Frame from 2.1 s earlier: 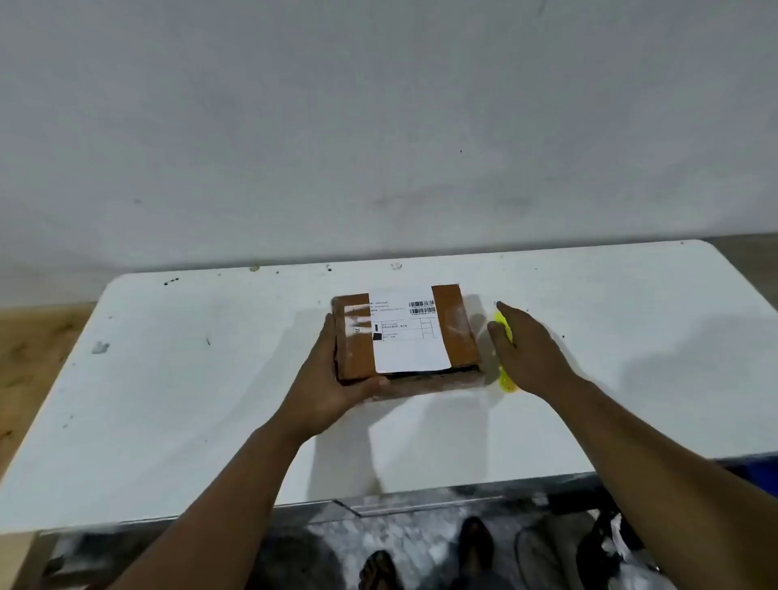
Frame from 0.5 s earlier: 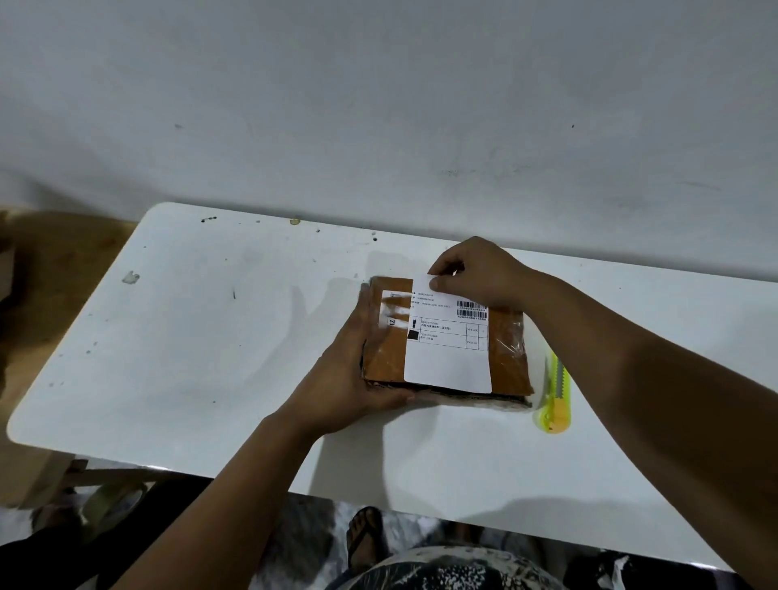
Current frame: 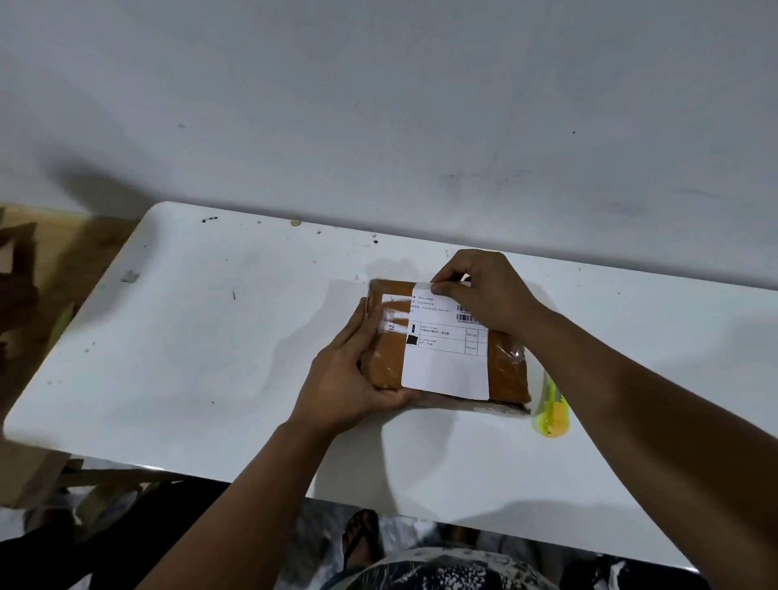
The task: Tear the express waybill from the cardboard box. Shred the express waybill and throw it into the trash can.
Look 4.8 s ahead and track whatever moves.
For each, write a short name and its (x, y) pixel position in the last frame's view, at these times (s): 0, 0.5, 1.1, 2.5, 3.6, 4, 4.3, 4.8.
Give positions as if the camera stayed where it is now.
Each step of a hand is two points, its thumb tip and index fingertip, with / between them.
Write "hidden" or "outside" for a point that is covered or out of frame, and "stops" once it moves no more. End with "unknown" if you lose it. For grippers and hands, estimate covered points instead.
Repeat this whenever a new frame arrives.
brown cardboard box: (446, 346) (445, 347) (445, 341) (466, 331) (448, 318) (422, 304) stops
white paper waybill: (446, 342) (444, 278) (470, 297) (518, 343) (534, 340) (590, 441) outside outside
left hand: (420, 389)/(385, 294) (418, 394)/(383, 296) (422, 400)/(384, 292) (421, 387)/(404, 288) (411, 379)/(394, 276) (579, 394)/(589, 353) (726, 525)/(734, 521) outside
right hand: (436, 285)/(432, 287) (482, 242)/(483, 252) (501, 245)/(505, 254) (588, 315)/(575, 321) (615, 327)/(609, 325) (671, 436)/(683, 420) outside outside

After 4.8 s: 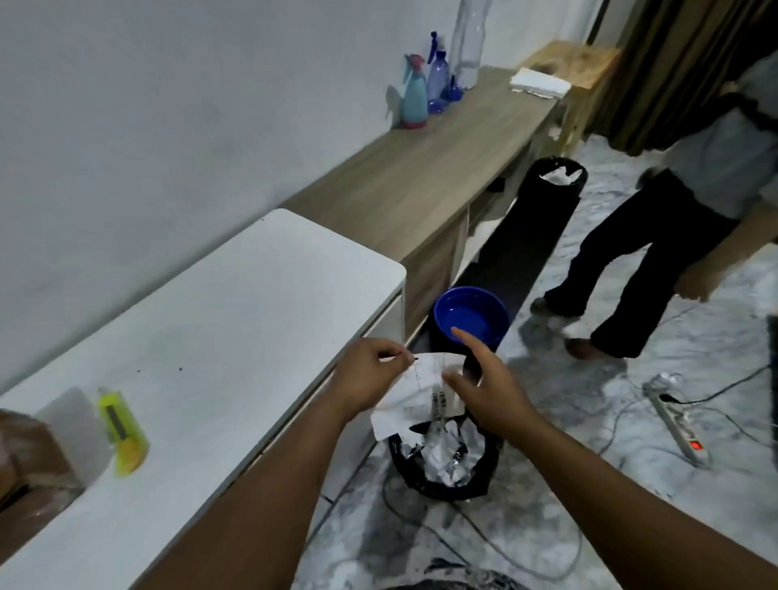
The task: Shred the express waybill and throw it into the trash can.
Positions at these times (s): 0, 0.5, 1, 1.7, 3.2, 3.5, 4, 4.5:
white paper waybill: (416, 392) (466, 378) (444, 361) (431, 341) (452, 353) (453, 341) (441, 325) (458, 329)
left hand: (410, 356)/(412, 361) (468, 341)/(467, 346) (453, 325)/(457, 332) (434, 317)/(436, 322) (461, 325)/(461, 334) (454, 312)/(455, 324) (434, 301)/(437, 308) (463, 322)/(461, 314)
right hand: (447, 369)/(448, 332) (475, 345)/(474, 341) (460, 330)/(461, 329) (492, 317)/(492, 319) (465, 327)/(466, 326) (466, 324)/(466, 322) (527, 329)/(526, 328) (474, 324)/(480, 320)

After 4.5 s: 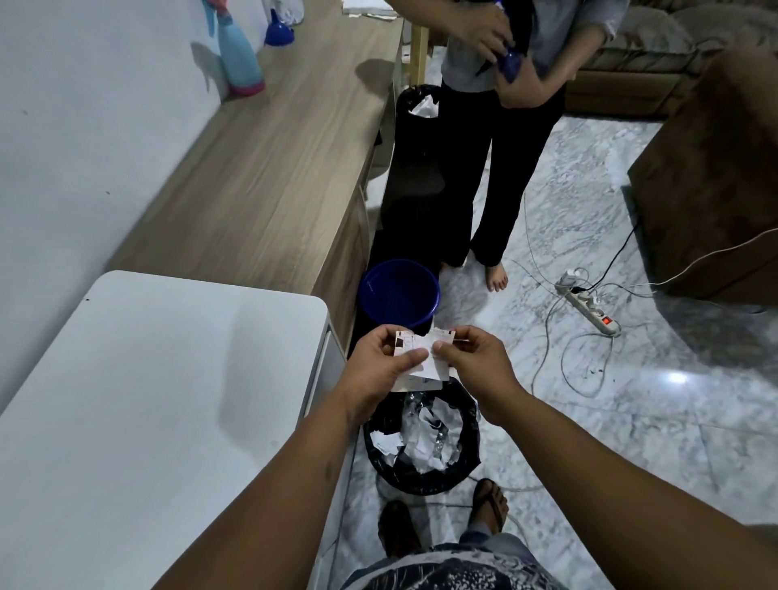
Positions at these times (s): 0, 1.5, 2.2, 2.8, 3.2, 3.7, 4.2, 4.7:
white paper waybill: (421, 359) (425, 355) (388, 355) (429, 362) (420, 367) (421, 380) (428, 417) (434, 405)
left hand: (424, 352)/(416, 339) (427, 335)/(427, 339) (390, 343)/(394, 351) (430, 365)/(429, 355) (426, 362)/(429, 358) (420, 373)/(420, 370) (418, 418)/(421, 411) (417, 414)/(415, 405)
right hand: (435, 346)/(440, 338) (438, 336)/(436, 338) (481, 316)/(479, 320) (437, 354)/(458, 324) (424, 369)/(428, 365) (434, 382)/(432, 377) (442, 420)/(440, 417) (446, 414)/(443, 402)

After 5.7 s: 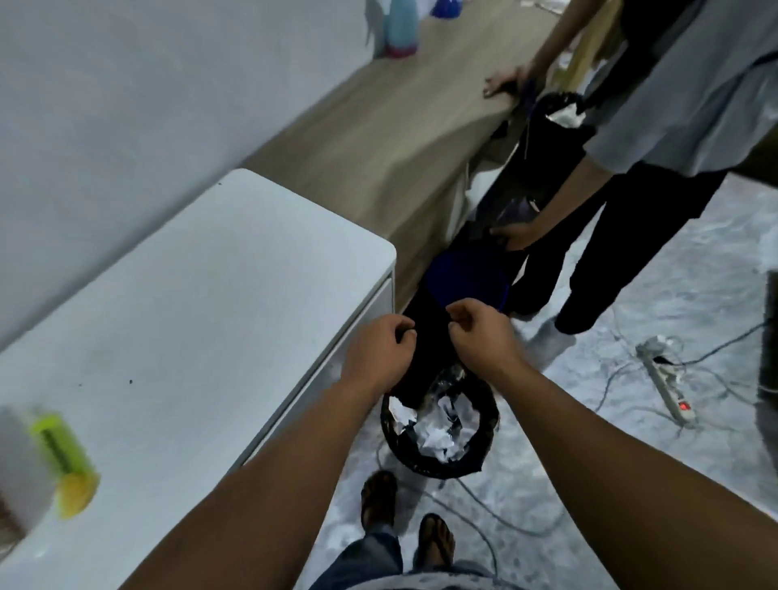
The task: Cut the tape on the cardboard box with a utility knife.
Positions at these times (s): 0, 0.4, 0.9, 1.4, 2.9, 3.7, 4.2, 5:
brown cardboard box: (7, 533) (7, 533) (7, 533) outside outside outside outside outside
yellow utility knife: (64, 462) (64, 462) (64, 462) (56, 461) outside outside outside outside
left hand: (412, 330)/(414, 324) (287, 354)/(288, 340) outside outside outside outside outside outside
right hand: (453, 322)/(448, 307) (350, 321)/(336, 308) (96, 426)/(73, 429) (22, 494)/(15, 478) outside outside outside outside

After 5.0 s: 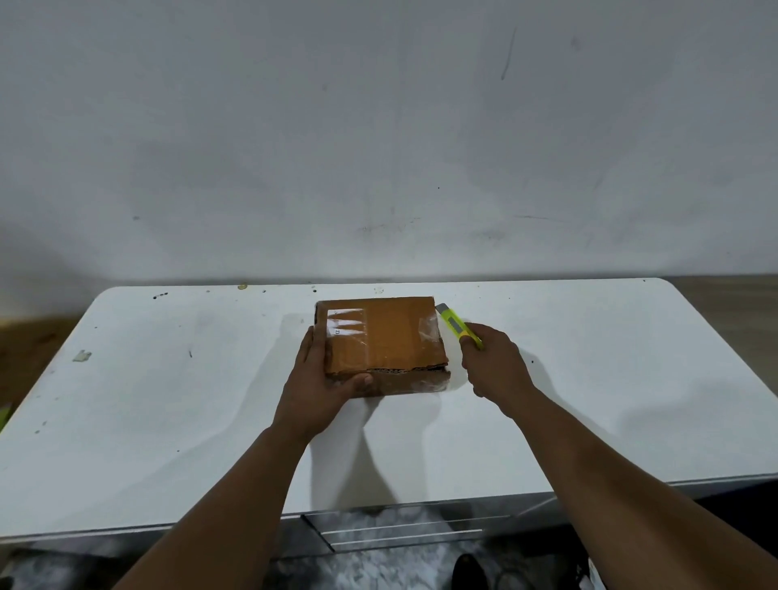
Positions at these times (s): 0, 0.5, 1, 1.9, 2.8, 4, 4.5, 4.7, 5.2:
yellow utility knife: (461, 328) (458, 336) (459, 339) (460, 338) (467, 348) (468, 328) stops
left hand: (372, 372)/(325, 309) (373, 372)/(322, 307) (371, 374)/(326, 307) (370, 370)/(325, 306) (370, 372)/(329, 305) (370, 368)/(329, 304) (374, 370)/(327, 300) (381, 376)/(328, 298) (381, 368)/(331, 292)
right hand: (469, 336)/(458, 339) (471, 348)/(466, 360) (471, 353)/(470, 362) (476, 354)/(472, 358) (492, 368)/(482, 370) (483, 347)/(468, 345) (470, 335)/(456, 331) (471, 337)/(453, 331) (474, 341)/(462, 327)

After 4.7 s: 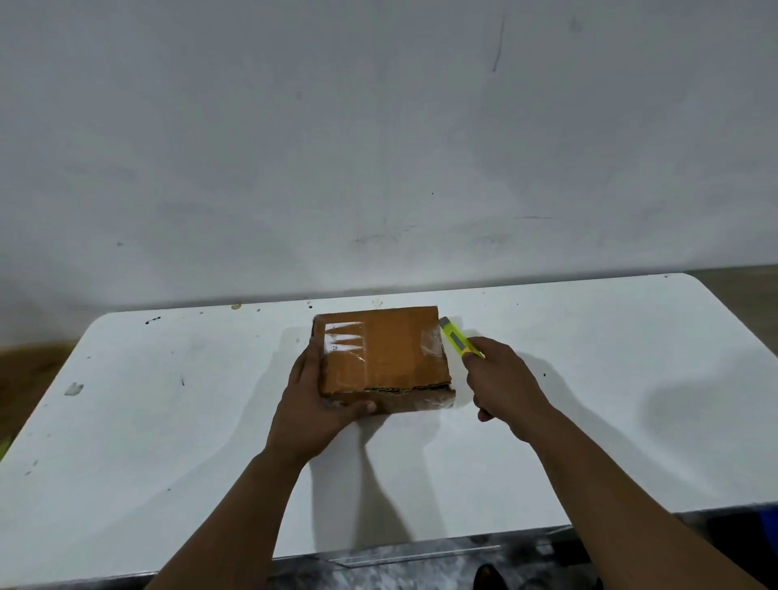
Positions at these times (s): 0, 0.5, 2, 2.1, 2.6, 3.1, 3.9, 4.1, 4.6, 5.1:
yellow utility knife: (461, 342) (466, 345) (466, 370) (466, 369) (470, 359) (474, 356) (474, 358) (475, 359) (479, 366) (482, 368)
left hand: (377, 403)/(317, 321) (377, 394)/(320, 314) (376, 394)/(325, 315) (375, 394)/(326, 316) (370, 391)/(323, 318) (362, 394)/(328, 319) (383, 383)/(348, 308) (437, 379)/(407, 312) (428, 350)/(418, 344) (426, 348)/(416, 352)
right hand: (473, 357)/(454, 350) (477, 361)/(464, 344) (484, 390)/(473, 393) (485, 391)/(474, 392) (495, 375)/(483, 374) (502, 370)/(500, 367) (487, 378)/(469, 365) (488, 378)/(470, 368) (494, 383)/(474, 372) (496, 387)/(477, 378)

